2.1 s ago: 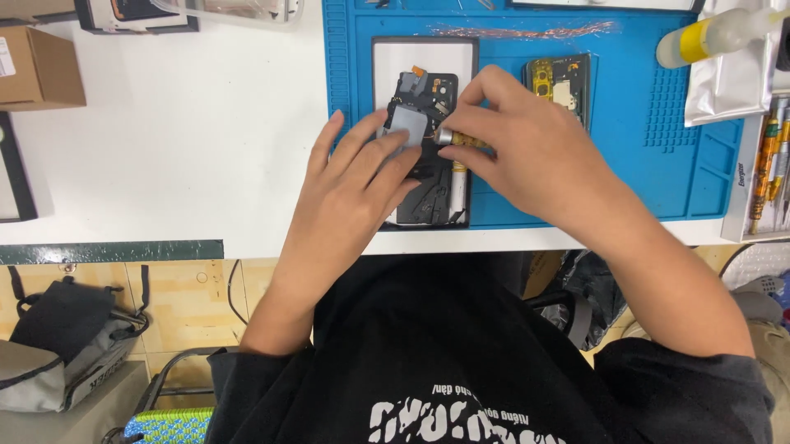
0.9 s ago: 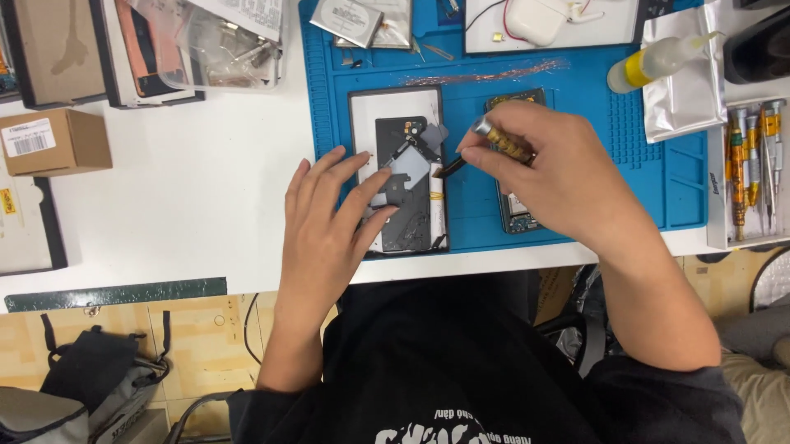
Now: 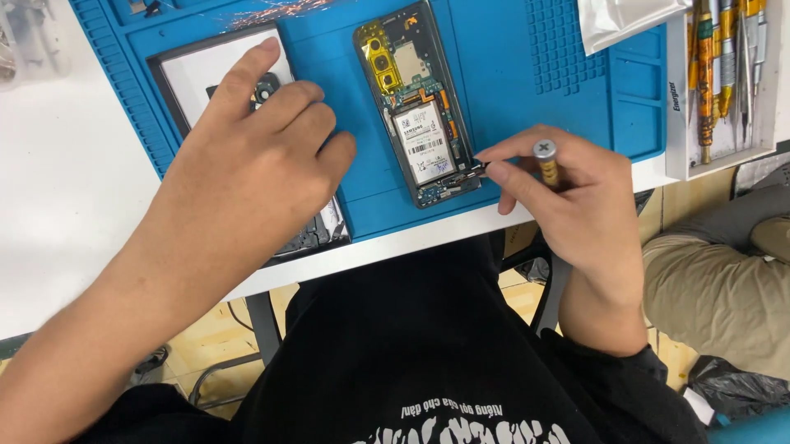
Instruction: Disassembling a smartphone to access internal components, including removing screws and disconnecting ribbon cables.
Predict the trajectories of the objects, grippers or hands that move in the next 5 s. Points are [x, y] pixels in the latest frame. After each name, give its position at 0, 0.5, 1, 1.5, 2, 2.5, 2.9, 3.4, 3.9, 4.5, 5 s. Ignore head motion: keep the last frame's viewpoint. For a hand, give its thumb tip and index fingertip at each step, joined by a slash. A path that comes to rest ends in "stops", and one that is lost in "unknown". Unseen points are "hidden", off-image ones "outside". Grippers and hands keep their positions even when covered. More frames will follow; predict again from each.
yellow precision screwdriver with silver cap: [549, 169] [523, 158] [528, 151] [515, 156] [511, 159] [509, 162] [526, 157] [537, 180] [520, 165] [499, 144] [498, 140]
short black ribbon cable: [464, 176] [447, 179] [446, 171] [437, 170] [435, 172] [432, 172] [433, 168] stops
grey charging coil sheet with black frame: [272, 108] [277, 92] [262, 95] [257, 131] stops
left hand: [307, 133]/[316, 144] [290, 150]/[313, 163] [268, 150]/[313, 153] [418, 212]/[402, 217] [420, 193]/[416, 193] [417, 186]/[424, 190] [421, 189]/[428, 188] [413, 188]/[429, 186] [417, 193]/[432, 183] [424, 194]/[425, 186] [423, 194]/[426, 186]
right hand: [496, 164]/[492, 158] [469, 166]/[461, 153] [469, 160]/[464, 147] [456, 158]/[454, 153] [453, 158]/[453, 152] [448, 161]/[450, 155] [472, 150]/[466, 149] [496, 164]/[495, 172] [473, 161]/[469, 137] [459, 152]/[460, 140] [454, 150]/[459, 136]

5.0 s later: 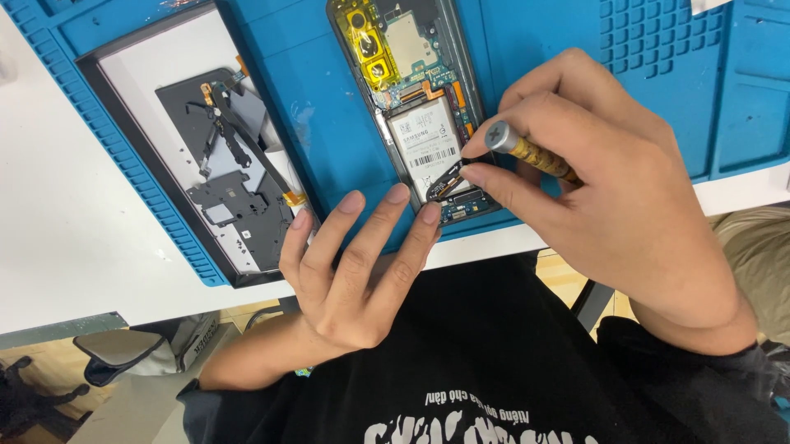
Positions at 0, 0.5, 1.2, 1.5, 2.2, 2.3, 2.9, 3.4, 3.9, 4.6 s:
yellow precision screwdriver with silver cap: [533, 153] [532, 155] [535, 152] [537, 154] [538, 158] [539, 158] [590, 148] [497, 281] [480, 277] [474, 242]
left hand: [429, 220]/[432, 210] [429, 216]/[435, 211] [424, 219]/[437, 206] [431, 217]/[436, 202] [438, 225]/[437, 210] [437, 227]/[435, 212] [434, 221]/[446, 211] [428, 223]/[439, 212] [426, 246]/[446, 209] [425, 250]/[439, 206]
right hand: [472, 163]/[478, 147] [467, 168]/[479, 147] [469, 164]/[478, 144] [470, 163]/[477, 144] [470, 169]/[479, 150] [473, 168]/[478, 149] [516, 167]/[506, 158] [481, 246]/[486, 228] [471, 246]/[485, 236] [437, 246]/[473, 166]

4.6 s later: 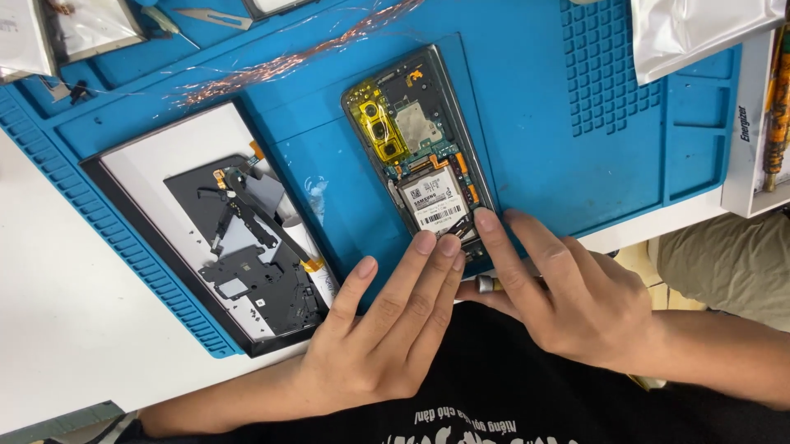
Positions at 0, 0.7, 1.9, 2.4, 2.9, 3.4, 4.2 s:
yellow precision screwdriver with silver cap: [490, 284] [526, 292] [519, 297] [513, 299] [514, 301] [513, 302] [521, 301]
left hand: [454, 301]/[459, 258] [469, 291]/[475, 254] [493, 267]/[484, 219] [497, 269]/[484, 220] [493, 269]/[482, 222] [493, 271]/[484, 227] [492, 269]/[487, 221]
right hand: [453, 289]/[482, 217] [471, 297]/[500, 225] [502, 269]/[500, 228] [497, 272]/[499, 229] [496, 270]/[496, 230] [492, 277]/[494, 231] [497, 282]/[499, 231]

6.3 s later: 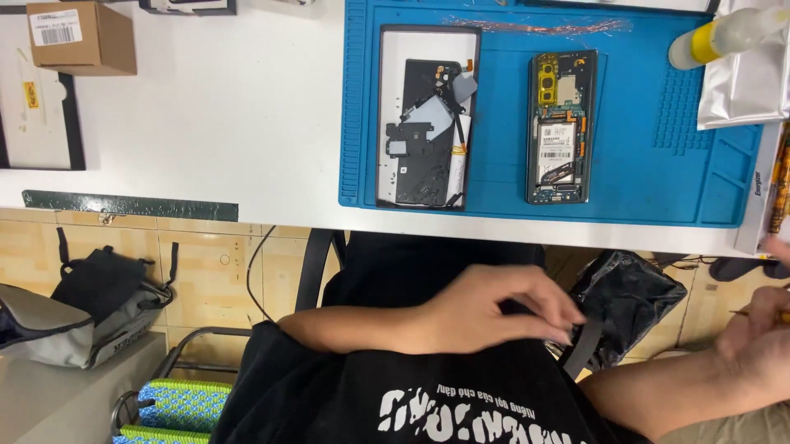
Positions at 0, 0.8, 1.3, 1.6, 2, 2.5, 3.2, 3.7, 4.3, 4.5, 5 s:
yellow precision screwdriver with silver cap: hidden [521, 235] [500, 173] [520, 172] [538, 198] [609, 231] [648, 259] [652, 201] [635, 209] [652, 204] [632, 205]
narrow black plastic cover piece: [422, 171] [435, 165] [436, 144] [424, 132] [473, 176] [535, 207] [578, 232] [567, 185] stops
left hand: [558, 341]/[585, 301] [442, 181]/[436, 160] [436, 167]/[429, 139] [411, 145]/[420, 124] [458, 186]/[448, 176] [453, 193]/[459, 194] [557, 226]/[566, 220] [534, 192]/[546, 164] [556, 192]/[545, 167] [555, 191]/[545, 165] [553, 190]/[538, 163]

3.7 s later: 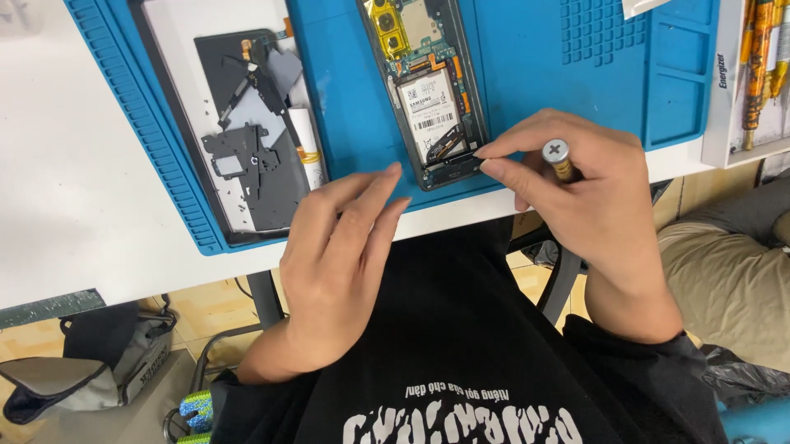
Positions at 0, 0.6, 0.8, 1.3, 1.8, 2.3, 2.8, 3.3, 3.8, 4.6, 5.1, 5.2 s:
yellow precision screwdriver with silver cap: [562, 164] [542, 181] [562, 170] [539, 175] [528, 174] [516, 179] [515, 179] [521, 176] [538, 174] [511, 214] [492, 218] [489, 221]
left hand: [406, 199]/[399, 168] [438, 185]/[412, 160] [438, 183]/[412, 157] [434, 183]/[404, 155] [438, 172]/[430, 162] [442, 177]/[423, 154] [451, 171]/[435, 157] [440, 178]/[450, 177] [443, 182]/[448, 179] [441, 177]/[450, 176] [437, 182]/[454, 176] [434, 186]/[452, 175]
right hand: [485, 160]/[488, 153] [472, 172]/[477, 163] [482, 166]/[491, 160] [473, 167]/[479, 163] [472, 162]/[473, 156] [481, 161]/[469, 151] [473, 165]/[473, 151] [469, 167]/[475, 155] [472, 168]/[485, 152] [566, 178]/[492, 154] [506, 182]/[477, 153] [490, 192]/[478, 157]

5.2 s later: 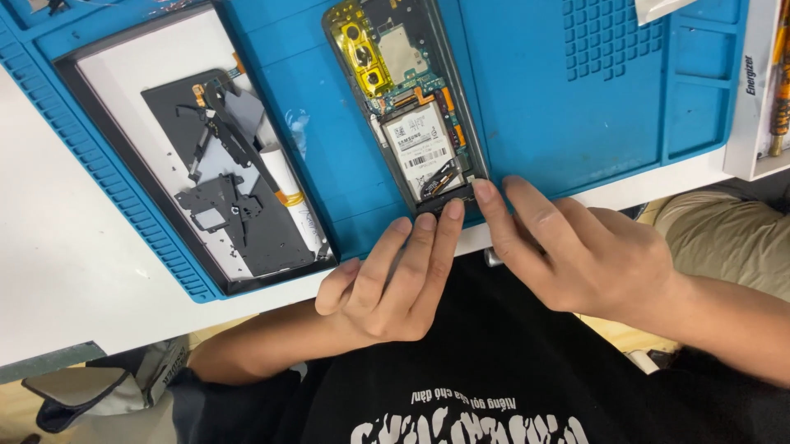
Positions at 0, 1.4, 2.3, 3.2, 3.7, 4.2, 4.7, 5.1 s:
yellow precision screwdriver with silver cap: [497, 257] [504, 269] [544, 312] [440, 311] [297, 262] [331, 277] [441, 260] [471, 262]
left hand: [435, 228]/[455, 211] [405, 273]/[418, 221] [451, 286]/[454, 262] [369, 344]/[347, 332] [356, 337]/[328, 335] [319, 345]/[276, 344] [347, 351]/[315, 359] [358, 347]/[339, 357]
right hand: [498, 224]/[483, 186] [483, 208]/[444, 214] [517, 272]/[487, 256] [378, 330]/[378, 321] [268, 278]/[267, 250] [293, 301]/[316, 238] [401, 303]/[545, 185] [426, 294]/[583, 198]

